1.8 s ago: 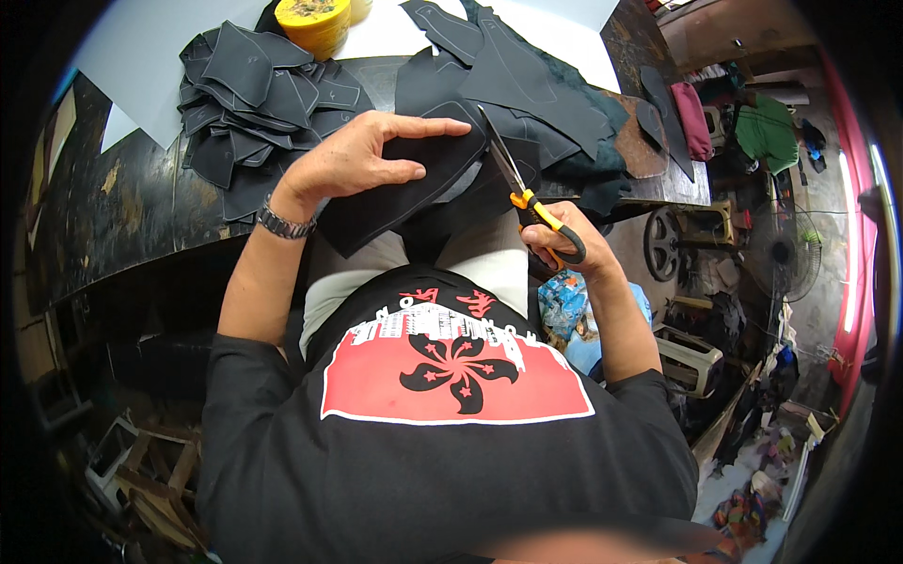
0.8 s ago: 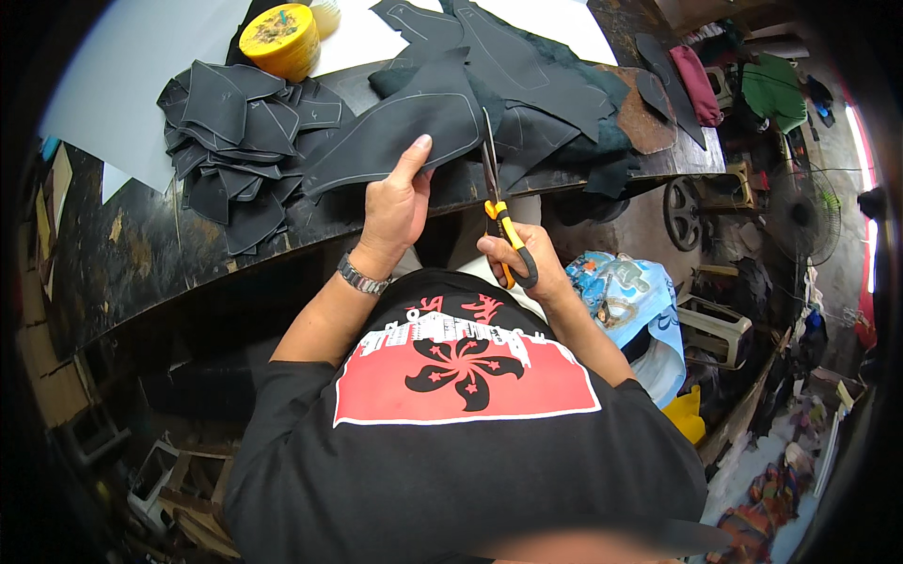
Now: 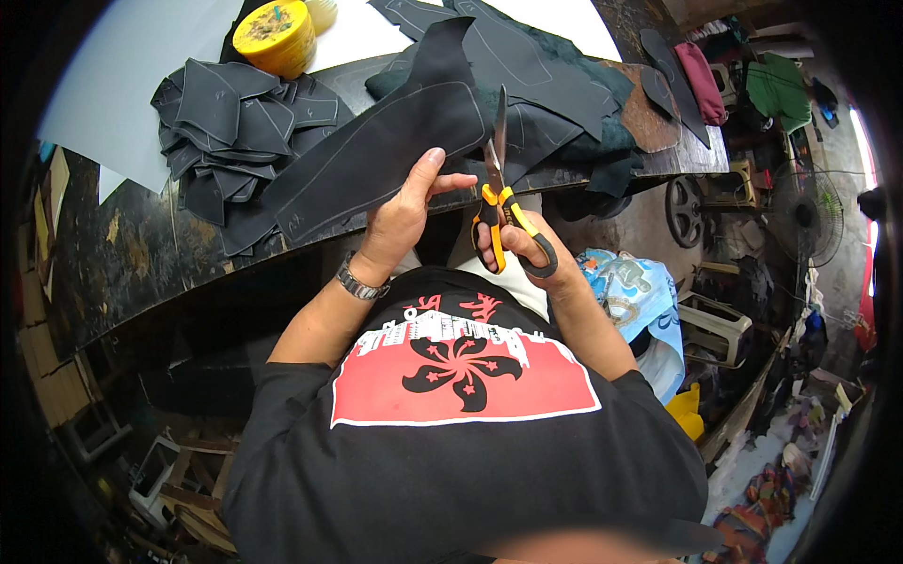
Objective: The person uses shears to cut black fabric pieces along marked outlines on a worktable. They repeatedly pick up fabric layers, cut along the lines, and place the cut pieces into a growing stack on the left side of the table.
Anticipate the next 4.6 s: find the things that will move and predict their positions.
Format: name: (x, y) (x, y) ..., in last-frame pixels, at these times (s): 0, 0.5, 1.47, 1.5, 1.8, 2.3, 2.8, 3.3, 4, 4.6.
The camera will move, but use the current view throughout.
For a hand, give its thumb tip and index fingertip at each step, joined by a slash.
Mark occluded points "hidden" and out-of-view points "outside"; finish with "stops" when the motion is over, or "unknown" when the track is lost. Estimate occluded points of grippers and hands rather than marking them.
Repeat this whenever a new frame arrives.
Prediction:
yellow and black shears: (498, 195) (505, 193) (522, 212) (522, 207) (522, 216) (521, 226) (525, 212) (527, 224) (531, 210) (533, 210)
long black outlined fabric piece: (384, 151) (394, 147) (406, 164) (406, 159) (404, 154) (406, 154) (420, 159) (418, 153) (425, 161) (423, 160)
left hand: (440, 179)/(446, 142) (456, 186)/(461, 145) (458, 176)/(478, 166) (457, 175)/(477, 166) (451, 176)/(474, 170) (449, 172)/(473, 166) (461, 179)/(488, 172) (455, 176)/(484, 176) (460, 186)/(490, 188) (460, 187)/(487, 198)
right hand: (495, 230)/(487, 236) (497, 228)/(495, 237) (514, 240)/(512, 252) (514, 240)/(513, 252) (508, 247)/(516, 267) (505, 256)/(518, 276) (512, 242)/(513, 261) (512, 254)/(520, 274) (515, 242)/(520, 254) (522, 245)/(518, 249)

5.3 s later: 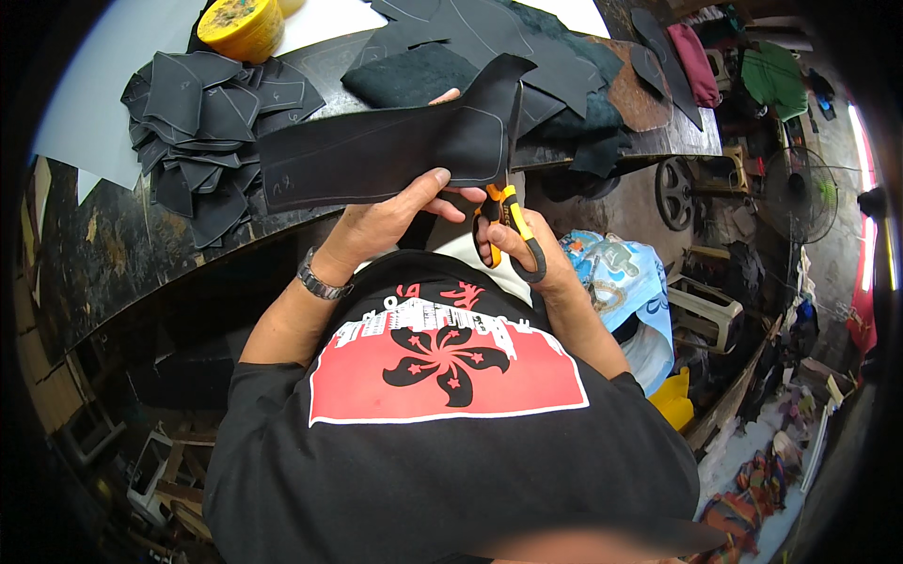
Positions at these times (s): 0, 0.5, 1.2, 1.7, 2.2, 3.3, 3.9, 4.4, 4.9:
yellow and black shears: (502, 193) (510, 191) (509, 196) (500, 211) (495, 219) (494, 213) (492, 206) (483, 189) (482, 192)
long black outlined fabric piece: (392, 152) (413, 155) (398, 163) (375, 141) (378, 107) (383, 102) (394, 110) (396, 116) (398, 124)
left hand: (448, 169)/(447, 105) (437, 189)/(464, 193) (435, 189)/(464, 197) (401, 172)/(431, 188) (367, 115)/(325, 72) (420, 143)/(389, 65) (425, 153)/(393, 69) (425, 167)/(396, 77) (414, 144)/(393, 67)
right hand: (486, 228)/(483, 230) (492, 232)/(471, 211) (494, 238)/(483, 232) (490, 251)/(496, 257) (486, 258)/(498, 270) (481, 251)/(495, 259) (479, 246)/(493, 255) (476, 228)/(485, 242) (469, 230)/(484, 243)

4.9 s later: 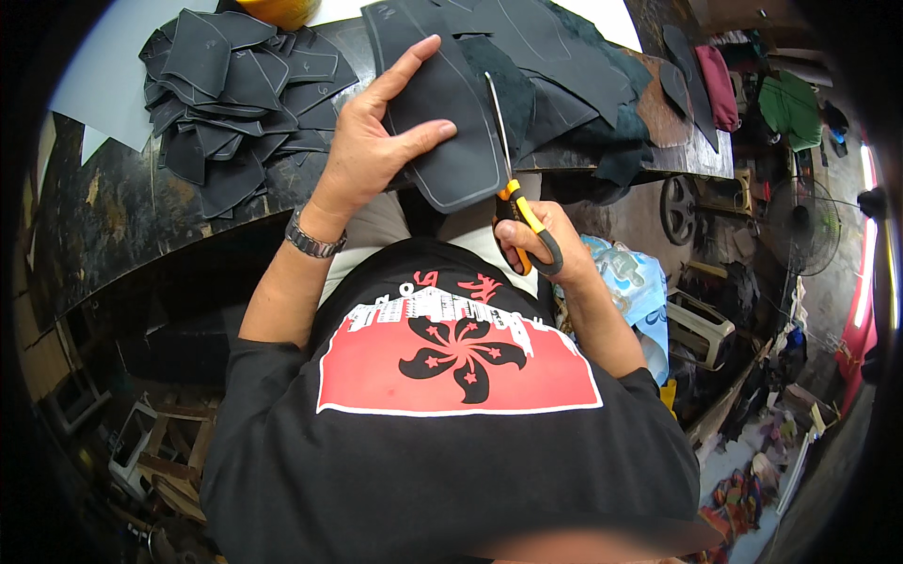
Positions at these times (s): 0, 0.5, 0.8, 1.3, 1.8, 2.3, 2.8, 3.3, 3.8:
yellow and black shears: (509, 189) (507, 195) (506, 204) (498, 195) (501, 201) (497, 209) (500, 209) (500, 213) (499, 198)
long black outlined fabric piece: (437, 110) (432, 121) (434, 131) (441, 147) (442, 155) (438, 155) (441, 159) (440, 159) (451, 166)
left hand: (451, 133)/(438, 52) (447, 148)/(432, 58) (439, 138)/(437, 84) (449, 158)/(445, 78) (449, 161)/(449, 80) (438, 140)/(431, 72) (439, 143)/(435, 72) (437, 144)/(429, 72) (444, 156)/(436, 76)
right hand: (494, 226)/(505, 240) (492, 236)/(507, 246) (487, 240)/(502, 250) (481, 238)/(489, 245) (486, 242)/(498, 250) (479, 246)/(489, 257) (484, 247)/(491, 251) (484, 252)/(498, 261) (481, 238)/(491, 249)

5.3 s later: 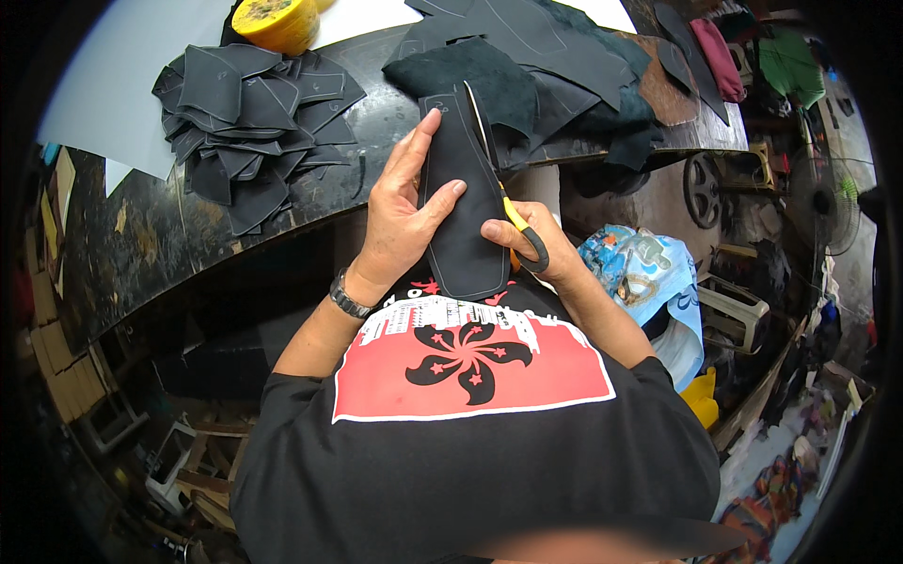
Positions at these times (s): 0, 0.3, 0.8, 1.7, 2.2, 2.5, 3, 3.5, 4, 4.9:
yellow and black shears: (504, 195) (504, 196) (498, 193) (500, 181) (603, 104) (605, 84) (593, 76) (588, 83) (580, 91) (578, 93)
long black outlined fabric piece: (461, 193) (464, 195) (462, 197) (452, 191) (244, 73) stops
left hand: (460, 187)/(438, 114) (462, 190)/(440, 115) (463, 189)/(439, 117) (441, 169)/(415, 99) (330, 112)/(317, 69) (338, 125)/(336, 98) (335, 123)/(334, 98) (335, 127)/(335, 103) (333, 131)/(334, 111) (328, 128)/(331, 111)
right hand: (480, 228)/(470, 226) (480, 230)/(471, 226) (476, 228)/(466, 229) (480, 212)/(480, 222) (562, 126)/(566, 128) (564, 82)/(573, 94) (555, 82)/(567, 101) (550, 87)/(568, 108) (546, 93)/(566, 114) (544, 95)/(567, 116)

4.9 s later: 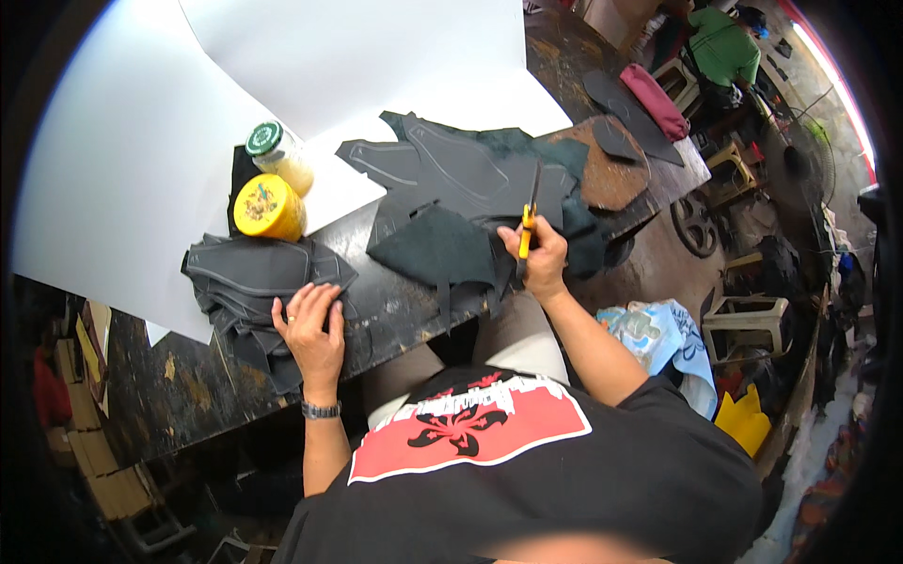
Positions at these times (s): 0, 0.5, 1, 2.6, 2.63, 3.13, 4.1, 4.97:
yellow and black shears: (529, 217) (553, 256) (555, 292) (514, 313) (514, 311) (514, 310) (527, 319) (538, 330)
large black marked fabric sheet: (451, 176) (461, 184) (452, 213) (421, 244) (422, 244) (419, 241) (421, 255) (435, 217)
left hand: (334, 304)/(334, 291) (497, 221)/(506, 193) (388, 241)/(404, 228) (468, 256)/(455, 218) (470, 259)/(456, 220) (471, 256)/(453, 216) (487, 277)/(475, 234) (489, 274)/(481, 249)
right hand: (500, 231)/(526, 241) (525, 279)/(527, 288) (546, 318)/(540, 333) (504, 344)/(506, 346) (500, 344)/(503, 344) (499, 343)/(503, 346) (511, 348)/(519, 354) (535, 357)/(530, 365)

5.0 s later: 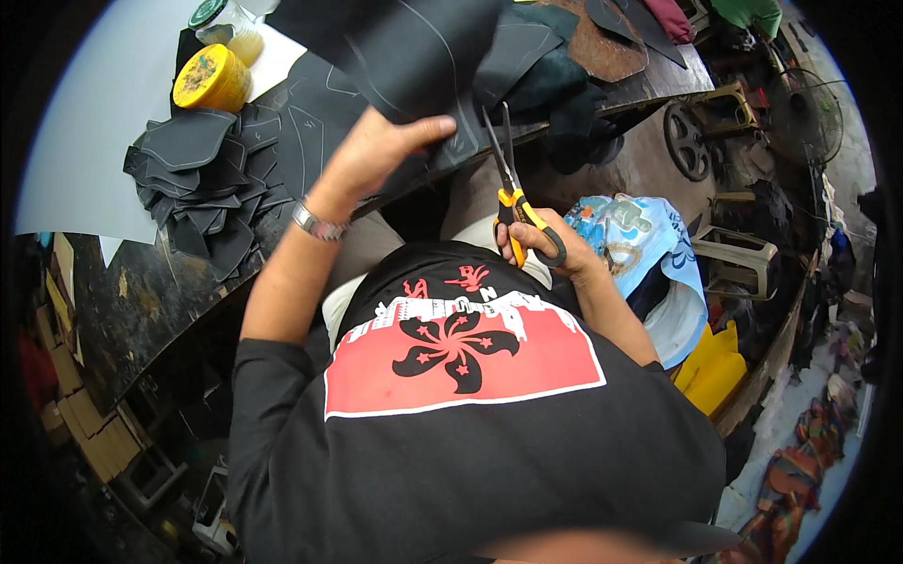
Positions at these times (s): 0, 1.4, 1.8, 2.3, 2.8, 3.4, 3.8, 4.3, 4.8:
yellow and black shears: (512, 197) (534, 234) (530, 215) (531, 215) (532, 219) (532, 210) (530, 216) (517, 197) (498, 189)
large black marked fabric sheet: (395, 70) (409, 98) (413, 104) (420, 106) (415, 107) (412, 104) (411, 107) (410, 113) (404, 110)
left hand: (453, 120)/(445, 98) (498, 164)/(487, 143) (507, 187)/(497, 175) (472, 147)/(401, 72) (491, 159)/(461, 90) (493, 176)/(466, 105) (483, 173)/(463, 111) (471, 182)/(447, 113) (450, 165)/(427, 104)
right hand: (508, 226)/(502, 241) (516, 265)/(528, 278) (521, 245)/(528, 263) (522, 242)/(530, 265) (516, 250)/(530, 269) (516, 229)/(522, 252) (509, 237)/(525, 264) (505, 224)/(516, 248) (497, 211)/(506, 242)

